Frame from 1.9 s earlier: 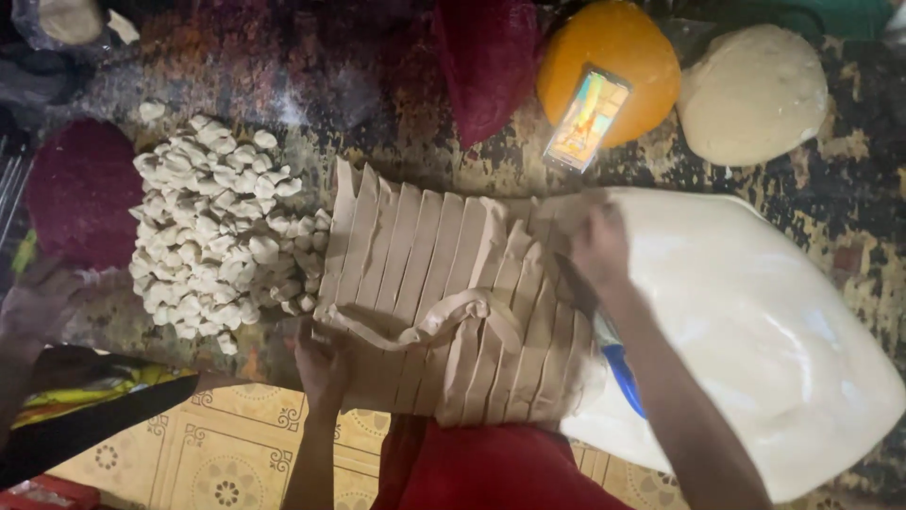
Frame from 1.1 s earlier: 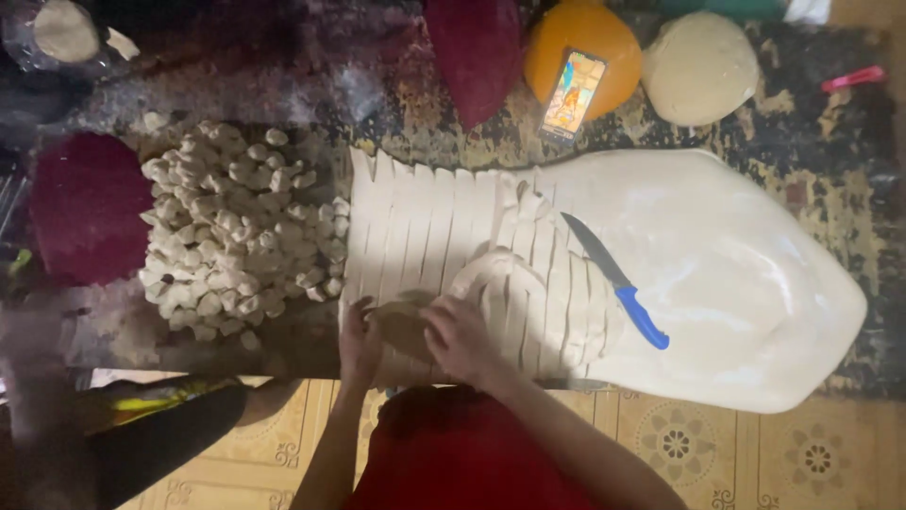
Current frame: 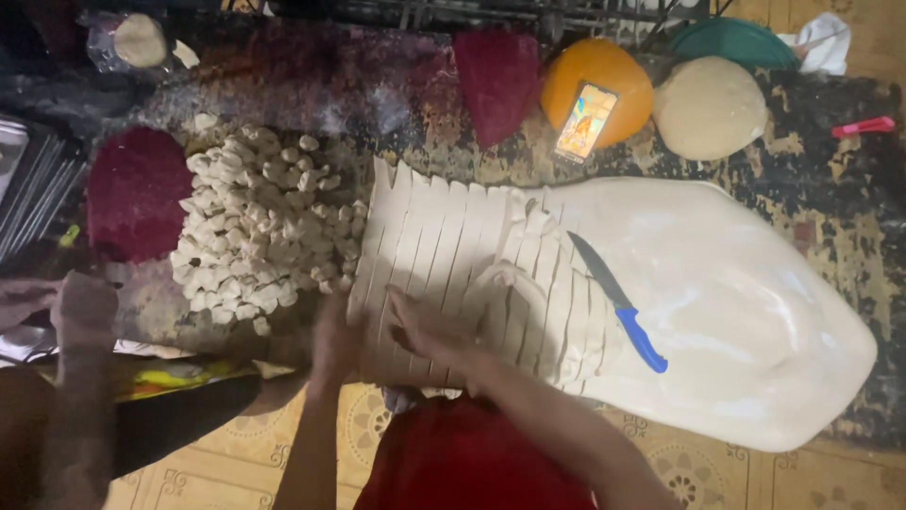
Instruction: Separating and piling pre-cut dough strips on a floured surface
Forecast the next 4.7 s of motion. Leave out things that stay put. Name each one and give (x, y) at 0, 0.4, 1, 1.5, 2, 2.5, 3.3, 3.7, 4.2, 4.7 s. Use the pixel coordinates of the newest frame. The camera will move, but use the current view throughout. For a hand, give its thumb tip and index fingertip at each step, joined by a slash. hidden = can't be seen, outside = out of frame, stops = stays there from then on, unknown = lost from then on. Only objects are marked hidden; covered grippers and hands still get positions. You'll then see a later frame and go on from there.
long pale dough strip: (493, 276) (500, 277) (497, 286) (493, 288) (491, 292) (498, 308) (499, 315) (508, 303) (511, 317) (510, 326)
left hand: (373, 307)/(348, 295) (396, 327)/(386, 341) (395, 328)/(387, 324) (359, 299)/(351, 307) (420, 351)/(406, 341) (367, 311)/(355, 297) (382, 305)/(367, 299) (411, 340)/(406, 326) (405, 325)/(374, 311) (422, 337)/(414, 332)
right hand: (381, 323)/(381, 324) (398, 342)/(413, 350) (402, 344)/(389, 322) (378, 382)/(372, 380) (417, 342)/(409, 329) (383, 338)/(386, 332) (380, 343)/(374, 341) (413, 343)/(416, 335) (401, 314)/(398, 295) (432, 354)/(423, 328)

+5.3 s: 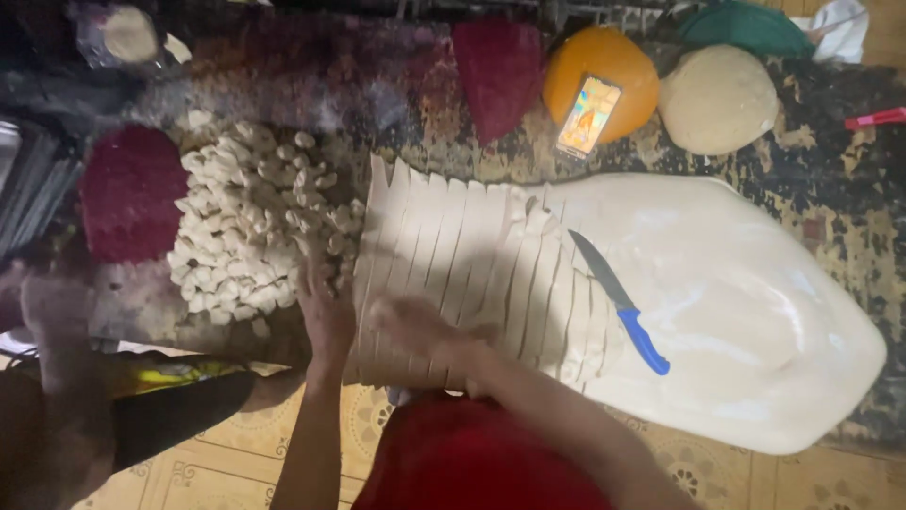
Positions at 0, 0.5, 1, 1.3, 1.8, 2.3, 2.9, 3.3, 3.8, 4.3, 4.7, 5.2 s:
long pale dough strip: (481, 333) (475, 332) (476, 323) (468, 317) (477, 376) (466, 359) (460, 366) (451, 368) (440, 369) (429, 371) (438, 365) (421, 363)
left hand: (369, 287)/(351, 276) (390, 306)/(389, 330) (382, 304)/(366, 287) (392, 315)/(388, 336) (361, 288)/(340, 274) (384, 309)/(381, 321) (380, 318)/(374, 327) (384, 325)/(380, 339) (356, 277)/(357, 293) (394, 310)/(392, 324) (371, 286)/(362, 301) (412, 333)/(406, 327)
right hand: (369, 348)/(375, 317) (385, 357)/(398, 335) (390, 321)/(387, 285) (399, 336)/(406, 335) (388, 285)/(378, 285) (394, 345)/(411, 340) (404, 340)/(387, 306) (377, 365)/(383, 326) (364, 359)/(385, 364) (408, 336)/(399, 313) (396, 344)/(396, 340) (415, 328)/(414, 321)

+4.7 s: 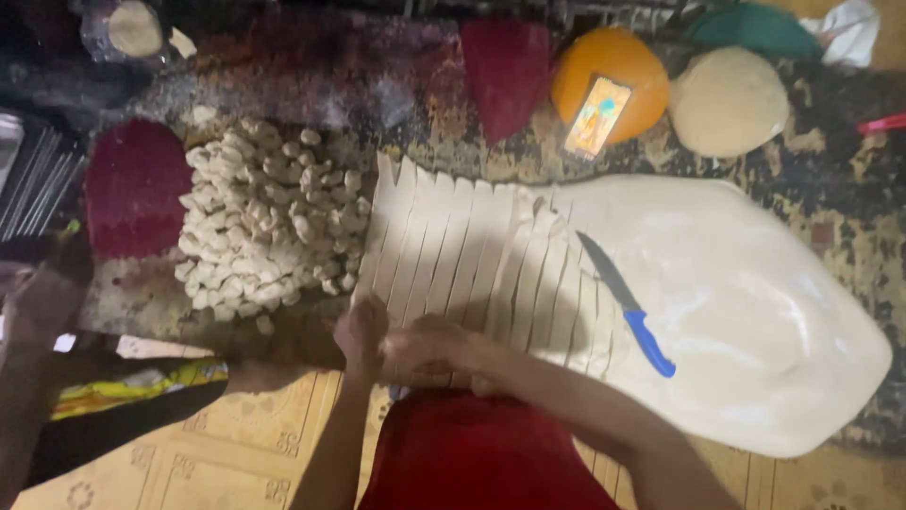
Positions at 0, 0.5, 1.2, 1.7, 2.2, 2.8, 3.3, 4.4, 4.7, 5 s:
left hand: (373, 297)/(363, 311) (412, 343)/(407, 338) (362, 290)/(358, 309) (401, 346)/(401, 340) (363, 299)/(358, 316) (412, 331)/(411, 336) (336, 274)/(322, 277) (307, 290)/(275, 262) (411, 361)/(410, 364) (485, 335)/(481, 342)
right hand: (397, 355)/(398, 351) (417, 341)/(416, 333) (373, 368)/(393, 377) (406, 372)/(400, 333) (376, 377)/(393, 372) (424, 359)/(402, 326) (378, 382)/(362, 376) (313, 403)/(311, 405) (408, 379)/(413, 369) (535, 307)/(528, 307)

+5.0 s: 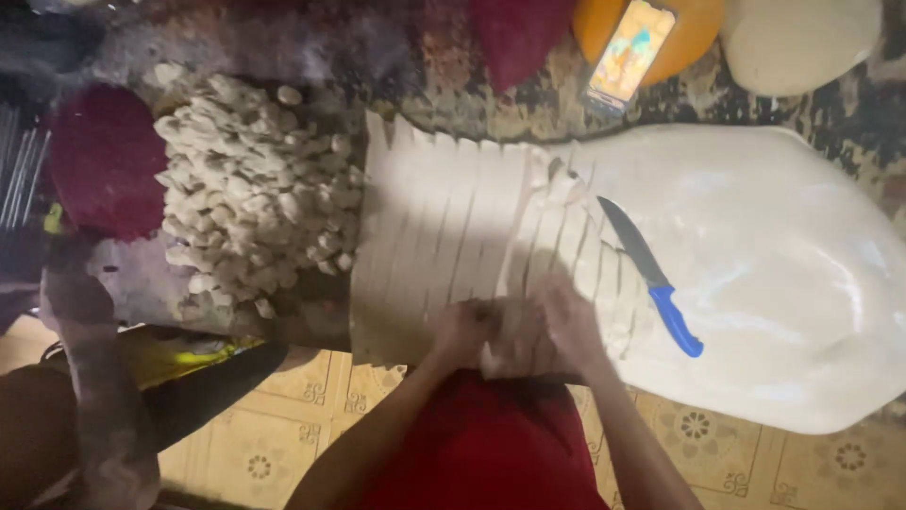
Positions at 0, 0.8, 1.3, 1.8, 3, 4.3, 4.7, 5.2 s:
long pale dough strip: (518, 269) (525, 259) (425, 324) (440, 325) (466, 254) (479, 248) stops
left hand: (493, 320)/(490, 324) (557, 210)/(553, 183) (335, 336)/(320, 331) (352, 357)/(341, 332) (346, 331)/(355, 340) (361, 313)/(357, 331) (354, 306)/(335, 276) (351, 313)/(353, 338)
right hand: (547, 293)/(541, 288) (566, 219)/(566, 169) (404, 357)/(394, 332) (495, 352)/(488, 337) (330, 398)/(334, 368) (368, 371)/(387, 367) (359, 300)/(368, 295) (360, 372)/(377, 359)

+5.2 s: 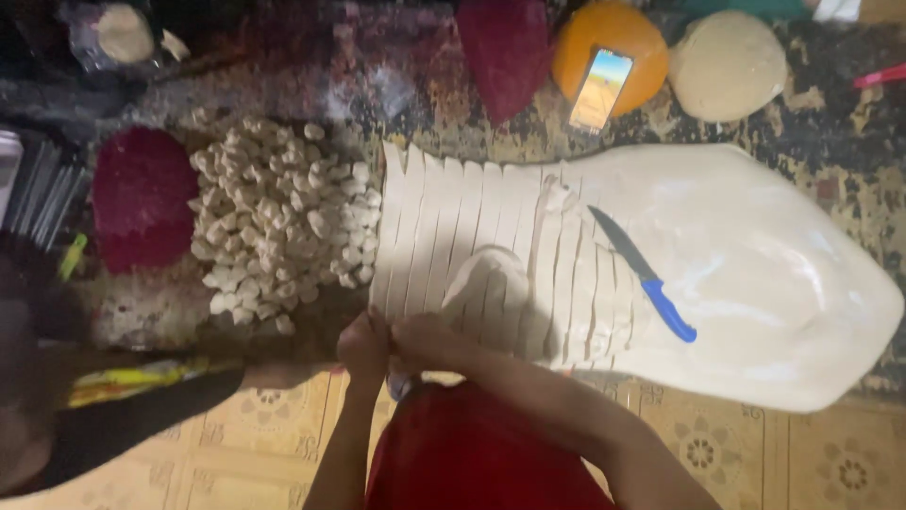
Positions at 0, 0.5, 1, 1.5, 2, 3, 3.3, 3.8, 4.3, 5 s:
long pale dough strip: (487, 254) (491, 255) (472, 270) (485, 264) (490, 282) (493, 286) (490, 284) (493, 296) (485, 302) (464, 325)
left hand: (371, 311)/(372, 336) (403, 322)/(399, 332) (337, 275)/(322, 275) (387, 300)/(383, 324) (396, 327)/(395, 311) (401, 317)/(399, 325) (386, 303)/(384, 323) (397, 324)/(389, 313) (356, 274)/(349, 286) (374, 297)/(369, 316)
right hand: (386, 357)/(400, 347) (391, 338)/(388, 312) (376, 359)/(372, 359) (387, 340)/(400, 339) (384, 337)/(378, 317) (400, 339)/(399, 315) (394, 332)/(409, 340) (403, 329)/(393, 302) (389, 319)/(390, 341) (375, 354)/(388, 353)

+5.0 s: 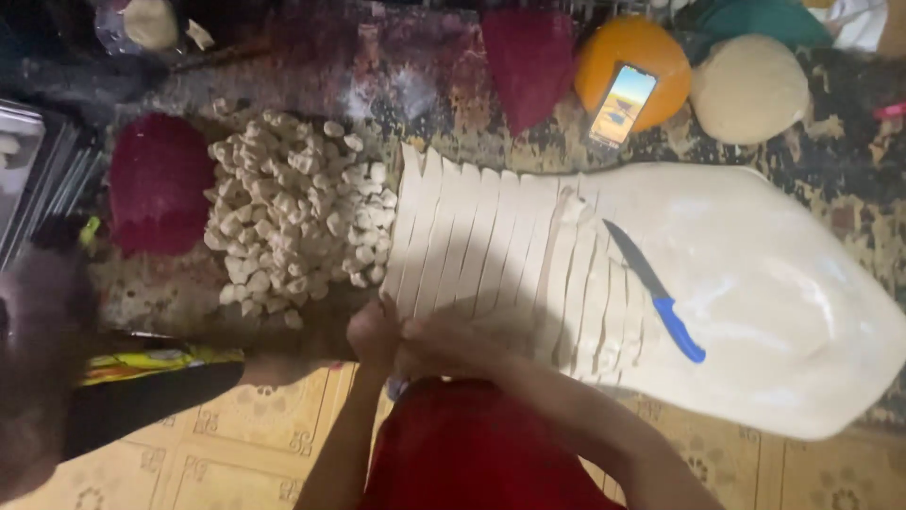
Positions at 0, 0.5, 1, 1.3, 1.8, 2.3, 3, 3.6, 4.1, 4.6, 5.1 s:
long pale dough strip: (477, 333) (458, 373) (446, 376) (439, 378) (401, 299) (413, 301) (428, 303) hidden hidden hidden hidden
left hand: (385, 300)/(380, 318) (402, 319)/(399, 330) (367, 273)/(360, 271) (410, 328)/(401, 332) (357, 271)/(335, 257) (398, 317)/(393, 336) (388, 333)/(390, 339) (353, 266)/(339, 265) (400, 311)/(398, 328) (368, 286)/(330, 259) (406, 316)/(398, 333)
right hand: (390, 358)/(402, 357) (413, 340)/(403, 315) (401, 301)/(398, 291) (409, 355)/(407, 316) (381, 330)/(384, 314) (395, 365)/(407, 356) (410, 359)/(387, 310) (387, 358)/(394, 364) (395, 358)/(407, 333) (408, 338)/(397, 326) (416, 355)/(425, 348)

